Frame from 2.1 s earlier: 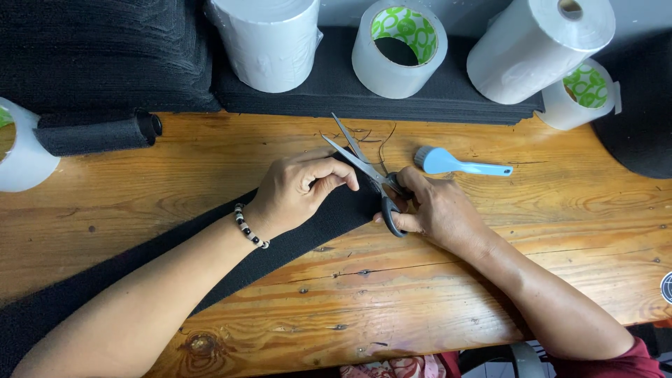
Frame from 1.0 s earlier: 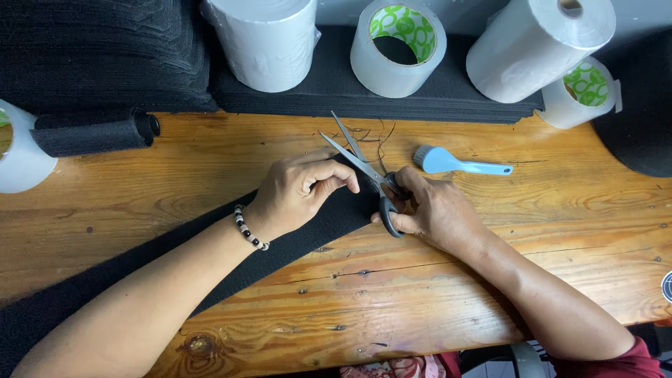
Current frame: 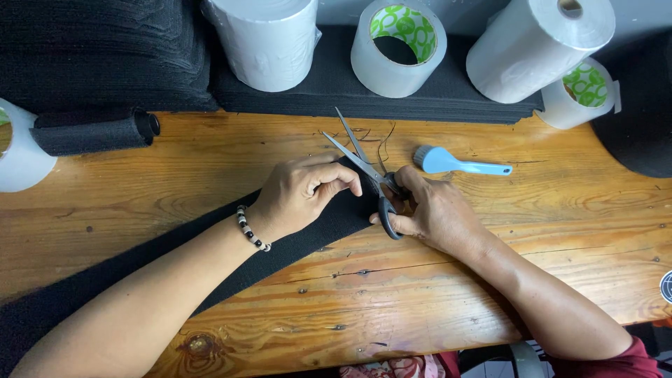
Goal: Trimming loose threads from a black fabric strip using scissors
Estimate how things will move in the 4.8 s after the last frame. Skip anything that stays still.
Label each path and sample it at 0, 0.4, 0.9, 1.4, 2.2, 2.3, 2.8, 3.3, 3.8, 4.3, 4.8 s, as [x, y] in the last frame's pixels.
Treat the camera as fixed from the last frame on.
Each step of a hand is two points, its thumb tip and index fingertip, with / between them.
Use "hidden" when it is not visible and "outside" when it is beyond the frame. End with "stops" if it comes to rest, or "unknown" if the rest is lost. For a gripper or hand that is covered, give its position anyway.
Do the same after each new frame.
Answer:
black-handled scissors: [377, 177] [377, 176] [377, 177] [376, 176] [377, 176] [377, 176] [378, 174] [388, 171] [406, 161] [396, 163] [388, 173]
left hand: [352, 174]/[357, 190] [350, 173]/[355, 189] [351, 174]/[356, 189] [352, 176]/[355, 193] [353, 177]/[356, 193] [352, 178]/[355, 193] [353, 175]/[356, 192] [354, 175]/[356, 191] [355, 170]/[363, 180] [350, 162]/[360, 168] [357, 173]/[360, 175]
right hand: [380, 219]/[398, 195] [380, 215]/[399, 195] [378, 216]/[398, 194] [379, 218]/[398, 193] [378, 215]/[397, 193] [378, 215]/[396, 193] [379, 211]/[398, 193] [385, 202]/[405, 185] [392, 195]/[408, 178] [386, 199]/[390, 194] [381, 201]/[391, 198]

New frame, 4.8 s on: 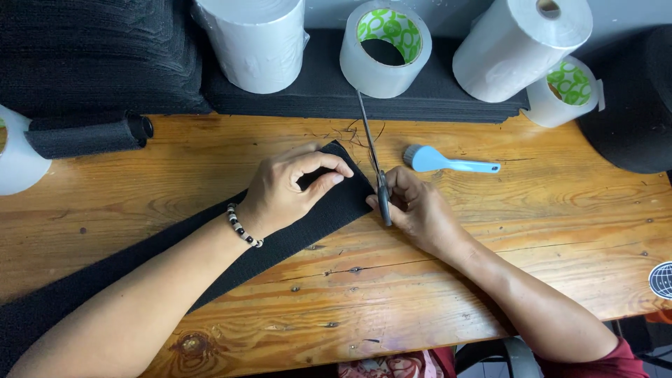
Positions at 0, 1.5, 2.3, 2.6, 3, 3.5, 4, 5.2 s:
black-handled scissors: [378, 172] [389, 175] [387, 185] [384, 186] [379, 191] stops
long black fabric strip: [232, 272] [226, 265] [230, 264] [231, 256] [230, 250] stops
left hand: [345, 170]/[348, 173] [335, 158]/[336, 152] [332, 156]/[334, 154] [334, 152]/[334, 149] [333, 149]/[335, 145] [333, 151]/[335, 145] [335, 151]/[335, 145] [331, 154]/[334, 154]
right hand: [372, 199]/[382, 196] [393, 213]/[407, 194] [388, 220]/[401, 203] [388, 221]/[399, 205] [389, 229]/[399, 207] [383, 231]/[397, 209] [380, 230]/[397, 206] [381, 233]/[402, 216]

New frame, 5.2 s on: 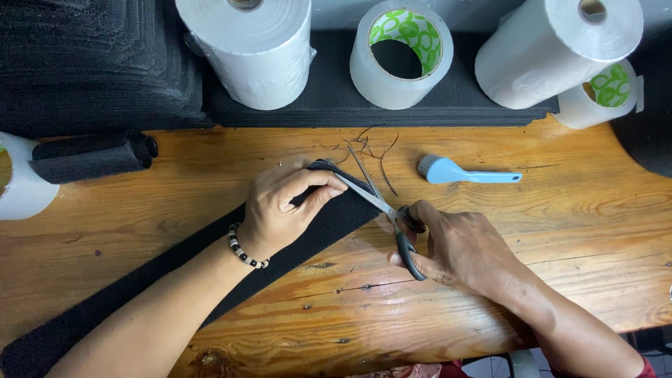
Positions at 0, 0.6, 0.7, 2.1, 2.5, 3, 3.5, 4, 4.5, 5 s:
left hand: [339, 183]/[342, 183] [342, 183]/[343, 186] [341, 183]/[343, 186] [339, 176]/[342, 181] [339, 176]/[344, 179] [337, 173]/[348, 177] [351, 186]/[352, 173] [348, 186]/[347, 179] stops
right hand: [392, 254]/[413, 233] [391, 256]/[415, 236] [390, 258]/[414, 236] [394, 246]/[416, 222] [394, 244]/[414, 221] [397, 242]/[415, 220] [395, 241]/[416, 220] [392, 259]/[414, 230] stops

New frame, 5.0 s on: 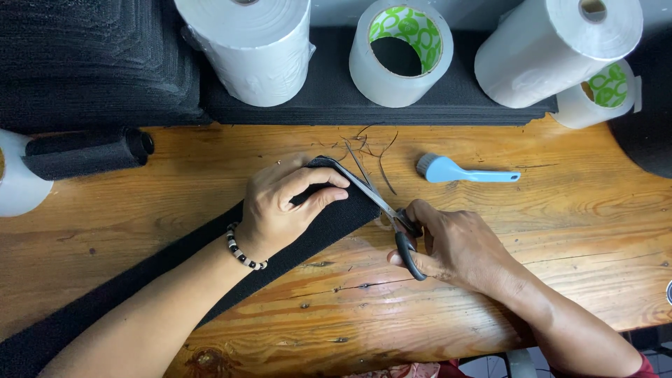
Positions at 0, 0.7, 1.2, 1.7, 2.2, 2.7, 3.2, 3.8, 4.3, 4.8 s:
left hand: [349, 184]/[349, 178] [348, 184]/[348, 179] [348, 186]/[347, 181] [348, 188]/[347, 184] [349, 185]/[346, 180] [349, 186]/[344, 181] [349, 190]/[344, 185] [343, 183]/[344, 182] [340, 186]/[344, 189] [340, 189]/[342, 194]

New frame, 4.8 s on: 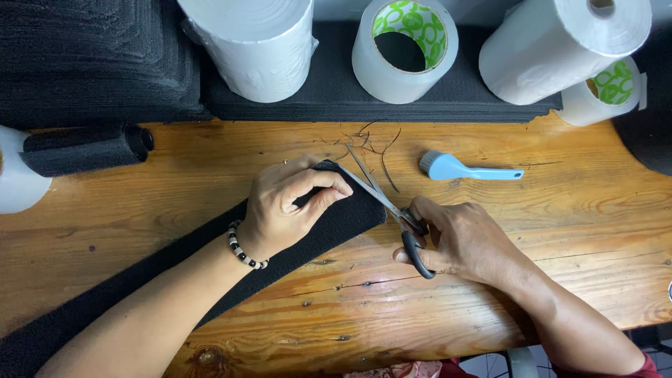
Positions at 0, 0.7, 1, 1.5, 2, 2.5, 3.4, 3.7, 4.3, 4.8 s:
black-handled scissors: [396, 212] [393, 208] stops
right hand: [394, 259]/[418, 233] [392, 254]/[418, 231] [391, 250]/[418, 228] [392, 249]/[416, 223] [396, 242]/[421, 223] [401, 240]/[417, 218] [397, 235]/[418, 216] [397, 236]/[416, 210] [400, 241]/[419, 212] [398, 243]/[418, 219]

